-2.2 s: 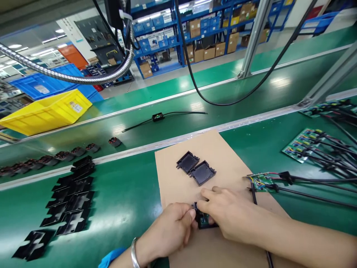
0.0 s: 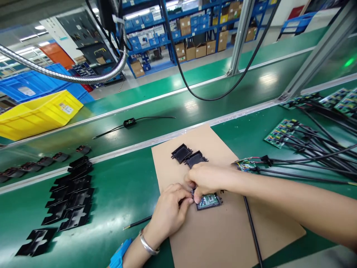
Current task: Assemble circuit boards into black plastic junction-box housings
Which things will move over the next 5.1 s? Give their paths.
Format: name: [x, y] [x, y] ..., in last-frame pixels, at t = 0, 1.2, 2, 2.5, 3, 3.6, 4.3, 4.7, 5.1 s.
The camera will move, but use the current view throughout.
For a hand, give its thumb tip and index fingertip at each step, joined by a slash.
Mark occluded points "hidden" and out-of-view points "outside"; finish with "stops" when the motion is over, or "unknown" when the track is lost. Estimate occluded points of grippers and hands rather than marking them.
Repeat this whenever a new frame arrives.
black housing with wired circuit board: [208, 199] [206, 193] [207, 193] [207, 193] [205, 193] [201, 193] [200, 195] [206, 193] [205, 193]
left hand: [190, 199]/[194, 202] [205, 209]/[210, 195] [201, 210]/[212, 198] [202, 208]/[209, 195] [211, 211]/[212, 192] [187, 205]/[191, 178] [197, 211]/[194, 183] [205, 211]/[210, 198] [200, 210]/[204, 202]
right hand: [197, 203]/[195, 188] [221, 189]/[227, 200] [225, 202]/[209, 182] [220, 202]/[206, 185] [226, 187]/[223, 194] [226, 191]/[217, 188] [204, 194]/[203, 185] [220, 208]/[205, 181] [217, 200]/[203, 181]

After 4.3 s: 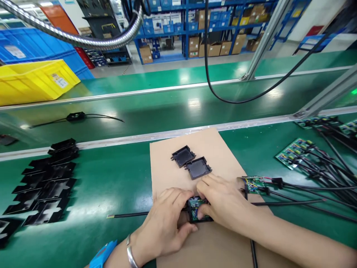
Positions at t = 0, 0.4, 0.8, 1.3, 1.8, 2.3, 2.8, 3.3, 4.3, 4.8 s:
black housing with wired circuit board: [199, 209] [202, 208] [199, 205] [202, 204] [203, 205] [204, 209] [203, 207] [202, 209] [211, 207] [207, 215]
left hand: [193, 227]/[195, 195] [204, 231]/[210, 215] [198, 228]/[202, 219] [199, 229]/[210, 206] [204, 228]/[211, 208] [179, 218]/[189, 191] [189, 227]/[191, 196] [191, 228]/[192, 198] [201, 225]/[212, 207] [197, 219]/[205, 198]
right hand: [203, 208]/[203, 198] [218, 227]/[207, 193] [217, 218]/[205, 194] [220, 221]/[210, 192] [228, 205]/[219, 210] [229, 213]/[219, 201] [212, 220]/[208, 194] [213, 222]/[208, 195] [217, 222]/[210, 196] [224, 209]/[219, 212]

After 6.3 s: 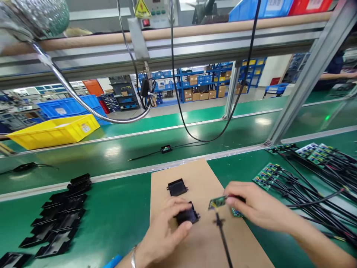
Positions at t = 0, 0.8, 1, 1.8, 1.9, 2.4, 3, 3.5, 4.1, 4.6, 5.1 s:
black plastic housing: [187, 214] [188, 220] [200, 239] [198, 245] [200, 245] [198, 244] [198, 241] [194, 241] [192, 239] [192, 242] [195, 236]
green circuit board with cables: [218, 203] [178, 213] [189, 224] [199, 245] [200, 245] [198, 243] [198, 241] [195, 241] [193, 240] [193, 243] [194, 235]
left hand: [191, 226]/[194, 210] [177, 230]/[171, 226] [179, 237]/[182, 228] outside/[197, 229] outside/[196, 230] [198, 267]/[196, 231] [199, 260]/[194, 232] [198, 257]/[193, 231] [198, 257]/[192, 233] [198, 258]/[191, 234] [183, 234]/[185, 245]
right hand: [226, 196]/[232, 204] [193, 227]/[190, 213] [202, 238]/[199, 222] unknown

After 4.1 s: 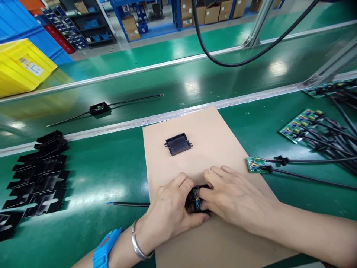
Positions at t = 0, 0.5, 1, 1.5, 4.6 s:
green circuit board with cables: [198, 199] [199, 201] [200, 197] [200, 195] [200, 189]
left hand: [206, 216]/[197, 192] [205, 216]/[196, 193] [188, 198]/[190, 207] [190, 198]/[191, 209] [197, 210]/[206, 203]
right hand: [205, 198]/[209, 200] [208, 203]/[211, 201] [206, 201]/[212, 203] [209, 198]/[211, 204] [232, 199]/[227, 200]

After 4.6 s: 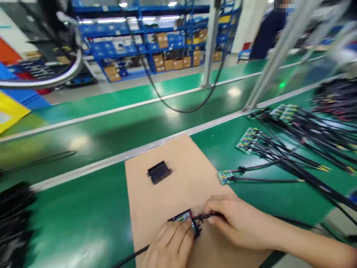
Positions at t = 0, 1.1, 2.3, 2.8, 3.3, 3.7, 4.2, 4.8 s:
left hand: [184, 244]/[192, 233] [184, 247]/[191, 235] [181, 237]/[191, 222] [183, 249]/[191, 231] [184, 251]/[189, 232] [184, 247]/[189, 219] [184, 246]/[192, 224] [187, 246]/[194, 224]
right hand: [213, 220]/[209, 223] [200, 215]/[205, 226] [201, 223]/[201, 226] [204, 214]/[197, 219] [200, 213]/[192, 217] [201, 217]/[194, 216] [201, 216]/[193, 216] [199, 212]/[194, 217]

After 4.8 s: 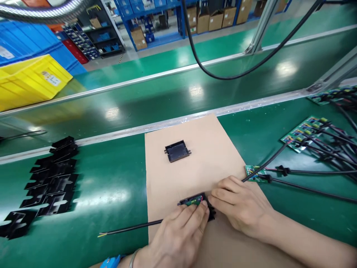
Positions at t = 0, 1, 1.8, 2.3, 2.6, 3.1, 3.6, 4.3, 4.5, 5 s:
black plastic housing: [198, 206] [190, 210] [195, 211] [196, 210] [194, 220] [198, 220] [153, 81] [153, 87] stops
black plastic housing: [177, 151] [177, 151] [177, 151] [177, 151] [177, 151] [177, 151] [177, 151] [186, 184] [183, 187] [195, 199]
green circuit board with cables: [195, 202] [190, 208] [195, 211] [195, 210] [195, 219] [198, 219] [156, 81] [153, 87] stops
green circuit board with cables: [256, 173] [256, 173] [256, 173] [256, 173] [256, 173] [256, 173] [256, 173] [252, 173] [208, 191] [180, 192]
left hand: [200, 231]/[210, 212] [192, 228]/[199, 215] [186, 233]/[202, 208] [178, 235]/[186, 200] [187, 215]/[188, 212] [197, 224]/[193, 210] [153, 94]/[150, 96] [189, 202]/[189, 170] [193, 211]/[208, 200] [187, 214]/[194, 210]
right hand: [219, 203]/[211, 204] [208, 218]/[196, 193] [216, 220]/[211, 202] [211, 217]/[202, 194] [211, 224]/[201, 203] [212, 234]/[204, 201] [313, 55]/[274, 64] [270, 176]/[270, 182] [238, 218]/[227, 215] [210, 195]/[209, 202]

